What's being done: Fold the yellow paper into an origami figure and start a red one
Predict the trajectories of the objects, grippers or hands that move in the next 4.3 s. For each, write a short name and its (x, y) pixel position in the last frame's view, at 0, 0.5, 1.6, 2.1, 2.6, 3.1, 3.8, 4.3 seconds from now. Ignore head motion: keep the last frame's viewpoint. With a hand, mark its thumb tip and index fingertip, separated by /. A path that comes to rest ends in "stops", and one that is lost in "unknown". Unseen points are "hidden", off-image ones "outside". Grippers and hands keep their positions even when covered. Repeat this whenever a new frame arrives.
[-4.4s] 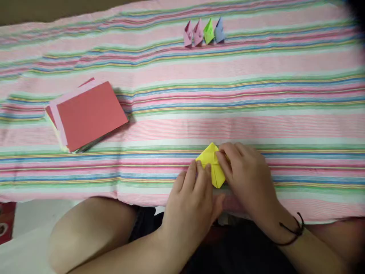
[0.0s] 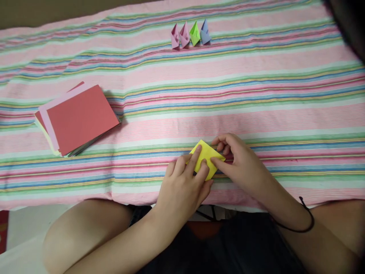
folded yellow origami paper: (205, 158) (207, 159) (204, 161) (203, 160) (202, 168) (195, 182) (197, 174) (197, 174)
left hand: (208, 179)/(204, 165) (208, 179)/(204, 164) (196, 171)/(195, 163) (178, 164)/(180, 166) (186, 157)/(194, 158) (188, 165)/(207, 160) (188, 185)/(195, 184) (186, 175)/(187, 169)
right hand: (214, 157)/(211, 147) (226, 156)/(220, 144) (208, 155)/(214, 146) (207, 158)/(209, 150) (219, 180)/(206, 185) (196, 203)/(186, 179) (208, 184)/(196, 174) (202, 163)/(202, 166)

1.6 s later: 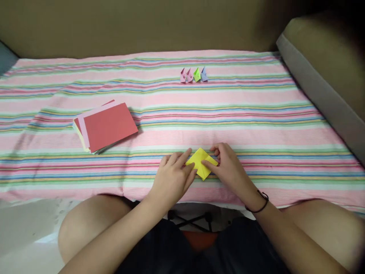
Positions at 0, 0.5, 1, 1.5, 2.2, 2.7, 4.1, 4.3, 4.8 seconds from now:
folded yellow origami paper: (202, 164) (202, 163) (201, 163) (195, 179) (197, 172) (197, 173) (195, 171) stops
left hand: (197, 170)/(195, 165) (183, 162)/(184, 165) (189, 156)/(196, 158) (190, 165)/(205, 161) (189, 180)/(195, 180) (188, 174)/(189, 170) (209, 211)/(201, 181) (209, 210)/(201, 181) (213, 214)/(201, 180)
right hand: (206, 160)/(211, 152) (205, 161)/(207, 155) (212, 171)/(204, 174) (195, 197)/(188, 177) (206, 181)/(196, 173) (201, 164)/(201, 167) (198, 162)/(202, 167) stops

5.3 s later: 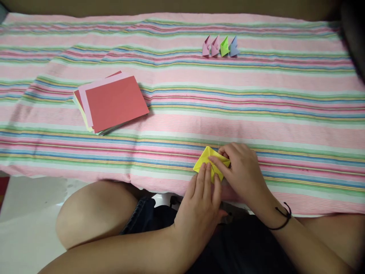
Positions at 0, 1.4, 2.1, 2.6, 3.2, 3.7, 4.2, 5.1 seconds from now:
folded yellow origami paper: (210, 163) (213, 164) (210, 164) (215, 164) (215, 163) (219, 163) (213, 165) (213, 165)
left hand: (225, 209)/(218, 174) (206, 162)/(206, 146) (185, 157)/(204, 145) (216, 190)/(215, 165) (220, 191)/(212, 167) (211, 171)/(214, 167) (204, 162)/(213, 157) (202, 161)/(212, 157)
right hand: (211, 155)/(220, 160) (210, 156)/(219, 158) (210, 155)/(219, 158) (214, 155)/(219, 158) (237, 155)/(238, 152) (259, 163)/(249, 156) (222, 162)/(226, 161) (231, 160)/(241, 163)

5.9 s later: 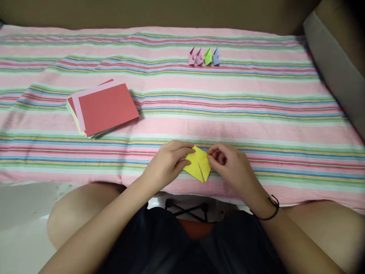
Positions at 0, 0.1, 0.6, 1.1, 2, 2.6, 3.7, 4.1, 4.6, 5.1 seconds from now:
left hand: (188, 160)/(197, 153) (186, 160)/(195, 151) (181, 159)/(191, 153) (189, 163)/(194, 165) (203, 165)/(197, 168) (198, 160)/(194, 165) (207, 185)/(203, 164) (206, 181)/(202, 162) (199, 176)/(204, 163) (199, 176)/(202, 166)
right hand: (210, 158)/(209, 157) (212, 156)/(209, 153) (212, 161)/(201, 157) (210, 173)/(201, 164) (211, 163)/(204, 164) (209, 158)/(212, 163) (209, 157)/(212, 163) (208, 157)/(213, 163) (209, 157)/(214, 157) (209, 158)/(215, 157)

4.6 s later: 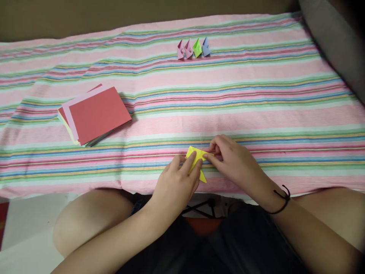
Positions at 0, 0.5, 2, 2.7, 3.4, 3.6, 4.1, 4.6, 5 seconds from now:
folded yellow origami paper: (196, 159) (197, 159) (199, 162) (201, 158) (206, 157) (206, 157) (206, 161) (206, 162) (208, 164)
left hand: (198, 174)/(202, 160) (198, 174)/(201, 163) (196, 169)/(201, 165) (192, 160)/(195, 158) (196, 161)/(194, 161) (196, 161)/(193, 162) (197, 163)/(194, 165) (198, 165)/(194, 165) (198, 163)/(198, 165)
right hand: (207, 153)/(212, 153) (207, 154)/(213, 153) (214, 152)/(216, 149) (213, 159)/(206, 160) (208, 160)/(205, 155) (208, 160)/(207, 154) (209, 166)/(204, 162) (206, 165)/(205, 165) (204, 176)/(208, 169)

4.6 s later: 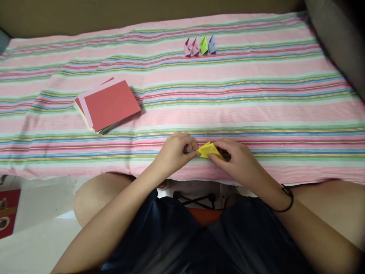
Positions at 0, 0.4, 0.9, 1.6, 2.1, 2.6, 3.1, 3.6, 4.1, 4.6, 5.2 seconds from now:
folded yellow origami paper: (209, 150) (210, 152) (209, 150) (219, 147) (231, 144) (222, 150) (223, 158) (220, 157) (224, 143) (249, 125) (213, 112)
left hand: (201, 153)/(197, 153) (200, 152)/(201, 153) (201, 152)/(199, 153) (210, 158)/(209, 154) (212, 156)/(218, 149) (216, 154)/(221, 153) (211, 151)/(215, 154) (219, 150)/(214, 152) (221, 140)/(214, 144) (257, 131)/(244, 123) (219, 116)/(216, 109)
right hand: (209, 153)/(207, 153) (206, 162)/(210, 158) (209, 152)/(215, 156) (217, 146)/(214, 150) (223, 156)/(221, 131) (231, 152)/(226, 150) (224, 150)/(220, 155) (223, 150)/(214, 152) (228, 142)/(225, 138) (257, 110)/(243, 114) (215, 129)/(207, 115)

